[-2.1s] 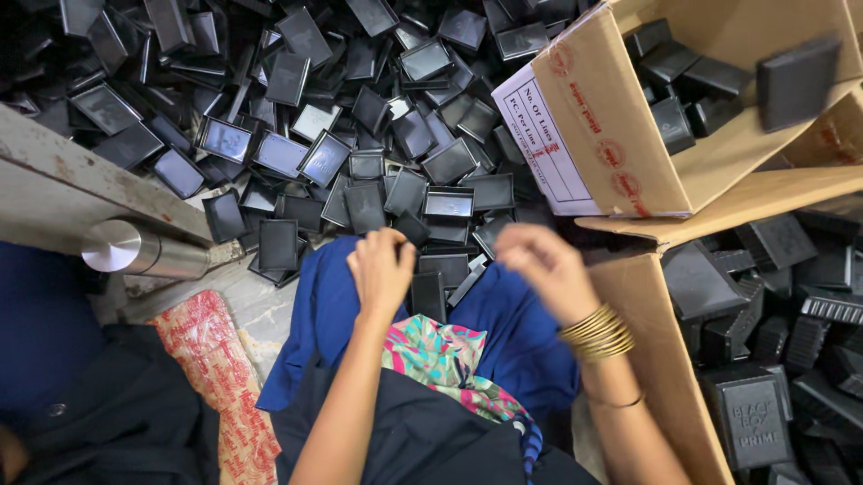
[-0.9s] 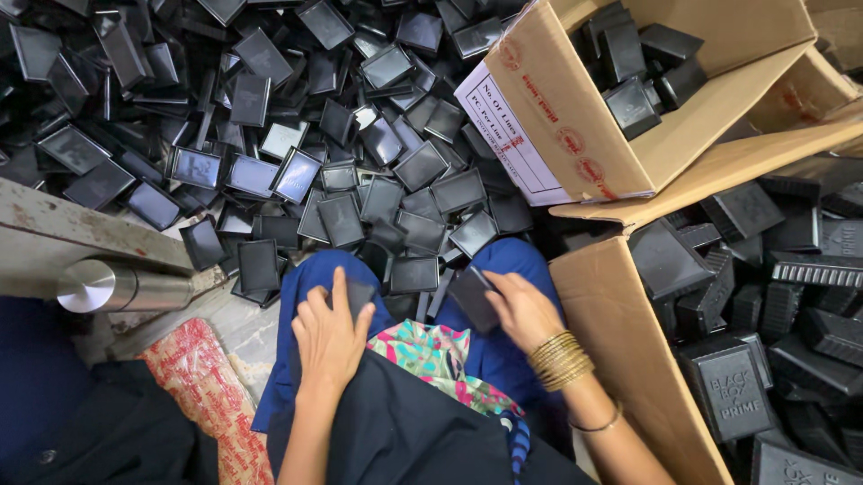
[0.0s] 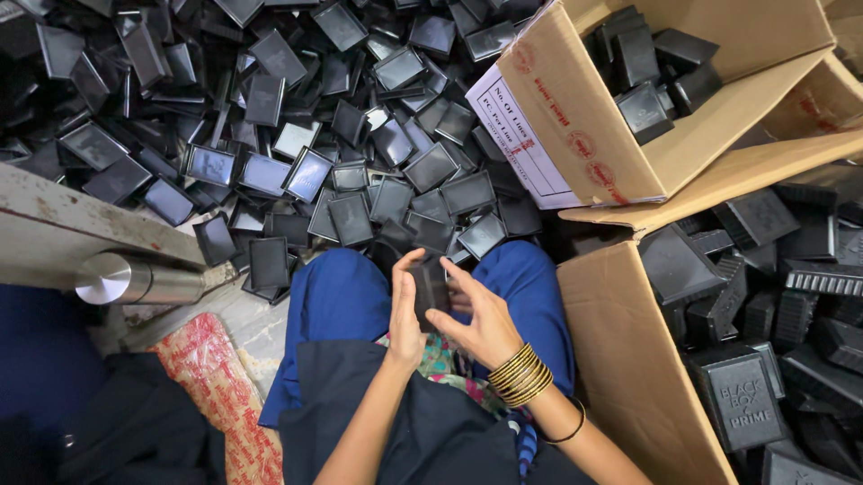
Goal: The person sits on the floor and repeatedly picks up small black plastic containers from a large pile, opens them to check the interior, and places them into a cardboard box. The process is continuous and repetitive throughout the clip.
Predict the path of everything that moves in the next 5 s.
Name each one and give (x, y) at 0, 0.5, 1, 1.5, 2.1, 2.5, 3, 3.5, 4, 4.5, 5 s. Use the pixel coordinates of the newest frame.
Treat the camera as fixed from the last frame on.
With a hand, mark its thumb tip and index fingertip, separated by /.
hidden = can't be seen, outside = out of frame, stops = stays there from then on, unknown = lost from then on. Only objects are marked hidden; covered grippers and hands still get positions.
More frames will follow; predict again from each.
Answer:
black plastic box lid: (421, 294) (430, 299) (457, 257) hidden hidden hidden hidden hidden hidden hidden hidden
black plastic box base: (434, 290) (434, 304) (462, 258) hidden hidden hidden hidden hidden hidden hidden hidden
handful of black plastic box halves: hidden hidden hidden hidden (343, 85) (366, 122) (444, 252) (426, 195) hidden hidden hidden
black plastic box lid: hidden hidden hidden hidden hidden hidden hidden hidden (424, 261) (400, 278) (408, 278)
black plastic box base: hidden hidden hidden hidden hidden hidden hidden (422, 232) (455, 218) (419, 269) (420, 274)
left hand: (402, 275)/(420, 254) (387, 274)/(403, 267) (399, 263)/(418, 262) (377, 198)/(377, 192) (365, 95)/(339, 62) (381, 149)/(369, 111) (416, 271)/(396, 221) (386, 283)/(389, 270) (414, 273)/(412, 255) (384, 265)/(413, 249) (389, 272)/(406, 242)
right hand: (431, 317)/(445, 259) (437, 322)/(443, 285) (473, 289)/(482, 266) (498, 265)/(502, 239) (517, 265)/(514, 252) (513, 261)/(509, 251) (513, 266)/(510, 258) (433, 262)/(438, 237) (465, 251)/(477, 233) (428, 309)/(436, 261) (421, 317)/(434, 270)

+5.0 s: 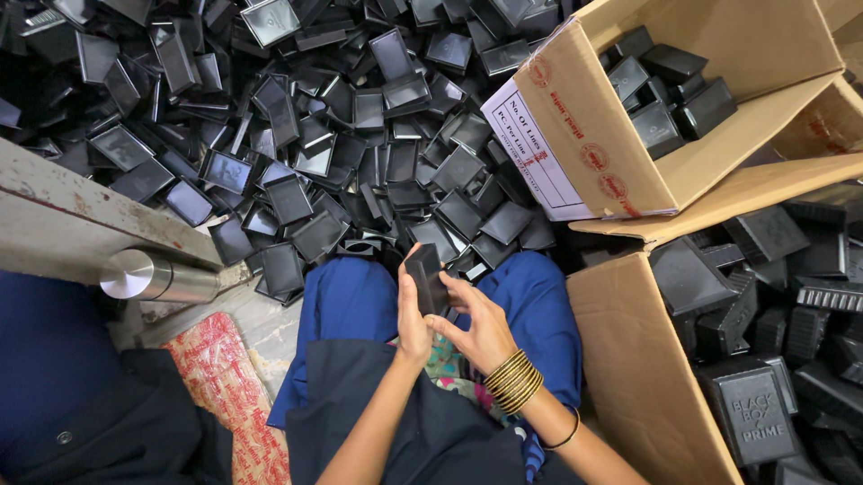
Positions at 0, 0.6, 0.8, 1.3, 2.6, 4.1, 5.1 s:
black plastic box lid: (419, 283) (432, 319) (443, 316) (693, 34) hidden hidden hidden
black plastic box base: (431, 279) (434, 325) (445, 322) (695, 39) hidden hidden hidden
black plastic box half: hidden hidden hidden hidden (400, 297) (220, 313) (220, 316)
black plastic box lid: (282, 268) (282, 268) (282, 268) (282, 268) (282, 268) (282, 268) (333, 287)
black plastic box base: hidden hidden hidden hidden (471, 291) (471, 291) (442, 287)
left hand: (401, 276)/(418, 247) (393, 271)/(407, 298) (395, 270)/(416, 288) (419, 240)/(392, 214) (379, 286)/(384, 268) (248, 284)/(214, 292) (326, 238)/(360, 246)
right hand: (431, 321)/(445, 275) (438, 340)/(439, 312) (453, 332)/(456, 309) (478, 278)/(476, 257) (523, 317)/(540, 276) (468, 329)/(457, 323) (452, 305)/(444, 291)

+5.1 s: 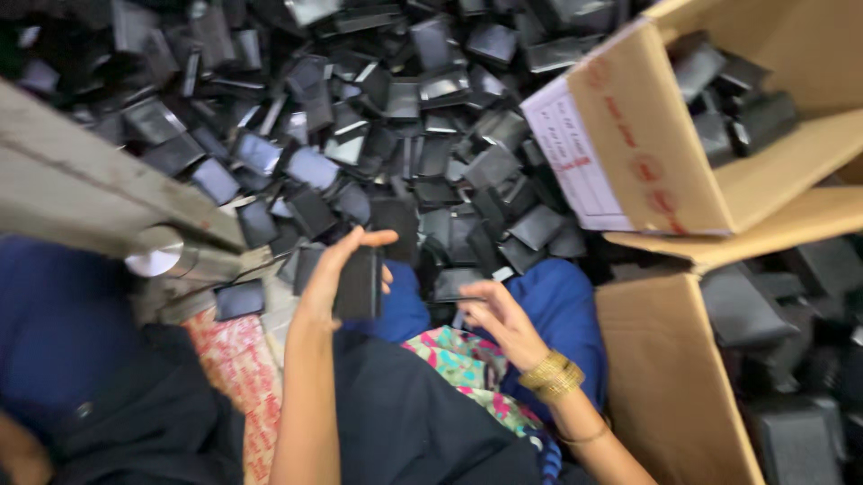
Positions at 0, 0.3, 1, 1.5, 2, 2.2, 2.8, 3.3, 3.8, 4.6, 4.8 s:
black plastic box lid: (357, 283) (436, 325) (450, 305) (470, 318) (628, 156) hidden hidden hidden hidden hidden hidden
black plastic box base: (458, 286) (471, 264) (451, 292) (464, 318) (664, 149) hidden hidden hidden hidden hidden hidden
black plastic box lid: hidden (310, 213) (310, 213) (310, 213) (310, 213) (308, 208) (321, 246) (430, 291) (461, 312) stops
black plastic box base: hidden hidden hidden hidden hidden hidden (481, 246) (540, 306) (476, 294) (468, 307) (470, 308)
left hand: (355, 233)/(387, 242) (440, 269)/(473, 275) (416, 270)/(437, 253) (437, 265)/(437, 288) (381, 242)/(396, 246) (321, 216)/(294, 213) (330, 257)/(304, 225) (395, 272)/(427, 248) (440, 288)/(458, 262) stops
right hand: (476, 310)/(468, 295) (502, 290)/(479, 270) (459, 345)/(471, 289) (471, 342)/(478, 310) (604, 236)/(603, 209) (568, 256)/(559, 235) (468, 266)/(483, 242) (540, 329)/(560, 288) (473, 332)/(495, 270) (461, 345)/(476, 285) (459, 349)/(474, 284)

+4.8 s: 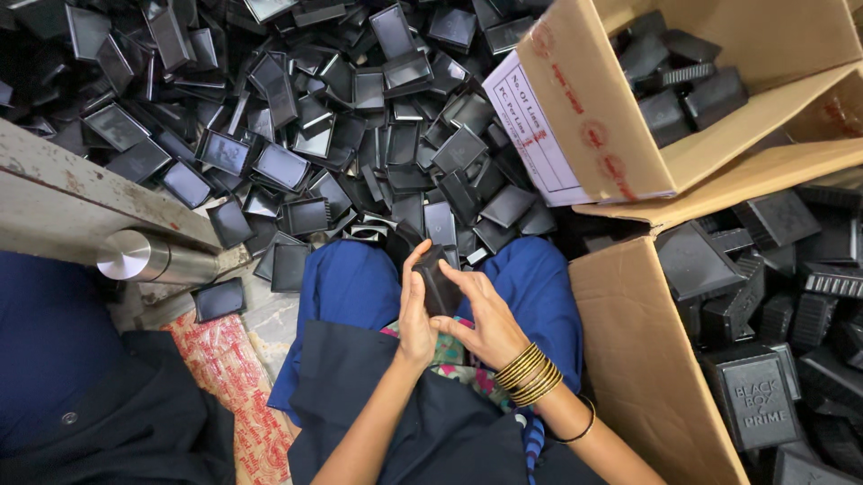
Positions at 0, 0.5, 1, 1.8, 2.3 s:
black plastic box lid: (433, 287) (431, 302) (632, 118) hidden hidden
black plastic box base: (442, 284) (434, 310) (639, 124) hidden hidden
black plastic box lid: (306, 216) (306, 216) (306, 216) (317, 249) (364, 296)
left hand: (410, 271)/(427, 243) (386, 253)/(407, 286) (353, 243)/(358, 238) (295, 248)/(302, 224) (354, 278)/(365, 252)
right hand: (434, 325)/(445, 261) (443, 327)/(453, 300) (568, 211)/(570, 186) (463, 285)/(465, 261) (456, 279)/(464, 244)

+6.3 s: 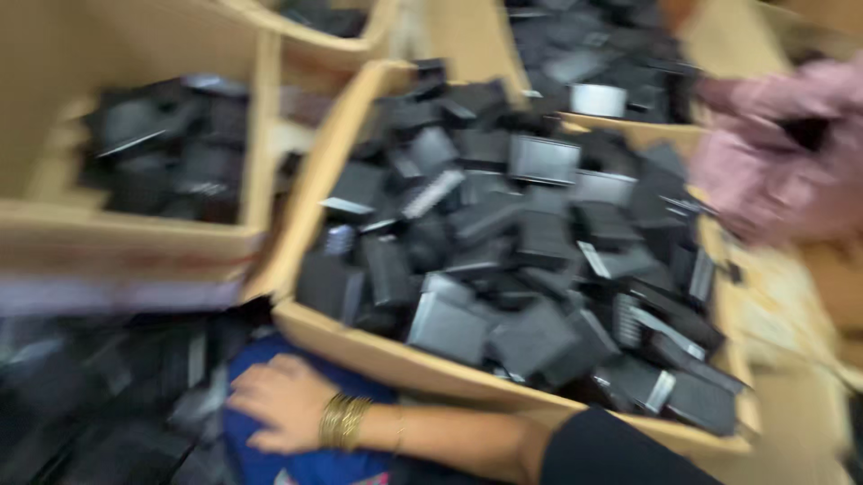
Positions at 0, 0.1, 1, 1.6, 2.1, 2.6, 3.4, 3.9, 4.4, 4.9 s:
black plastic box base: hidden hidden hidden hidden (187, 412) (289, 405) outside outside hidden hidden
right hand: (259, 448)/(235, 402) (259, 440)/(234, 401) (251, 410)/(232, 383) (246, 413)/(222, 381) (214, 413)/(202, 397) (317, 419)/(277, 373) outside/(151, 469) outside (197, 394)/(161, 343) (227, 400)/(217, 391)

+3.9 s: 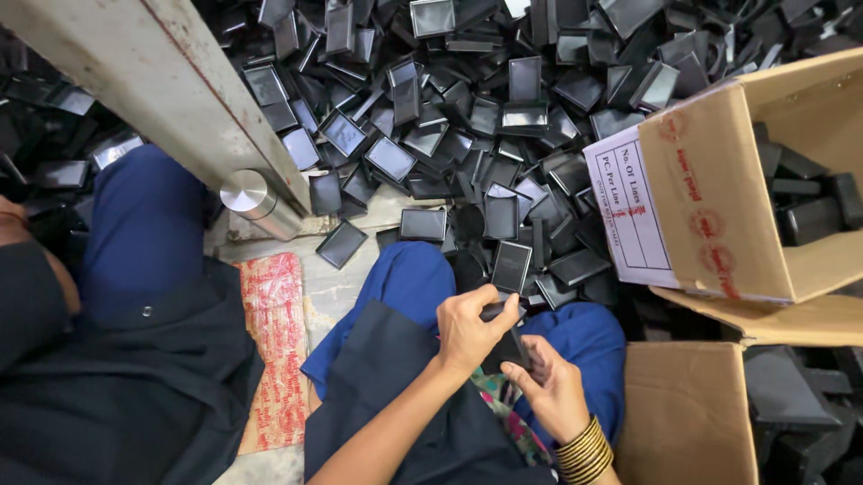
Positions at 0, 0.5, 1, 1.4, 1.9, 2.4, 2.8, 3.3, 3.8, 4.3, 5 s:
black plastic box half: (390, 159) (390, 159) (363, 146) (468, 207) (504, 295) (504, 295) (504, 295) hidden hidden hidden hidden
ribbed black plastic box lid: hidden hidden hidden hidden hidden hidden hidden (522, 292) (494, 322) (498, 297) (509, 316)
black plastic box base: hidden hidden (327, 193) (327, 193) (327, 193) (441, 225) (576, 326) (577, 333) (531, 307) (550, 306) (540, 306)
left hand: (521, 299)/(498, 307) (383, 176)/(373, 153) (389, 190)/(386, 168) (479, 274)/(477, 249) (362, 209)/(348, 189) (442, 260)/(444, 240) (547, 355)/(551, 349) (512, 305)/(516, 301) (465, 297)/(513, 284) (482, 283)/(531, 296) (495, 286)/(520, 278)
right hand: (505, 368)/(511, 345) (577, 299)/(605, 260) (552, 314)/(555, 303) (551, 317)/(553, 312) (552, 319)/(553, 316) (550, 321)/(552, 319) (563, 341)/(574, 332) (572, 363)/(589, 349) (520, 339)/(546, 310) (541, 338)/(566, 306) (530, 335)/(554, 303)

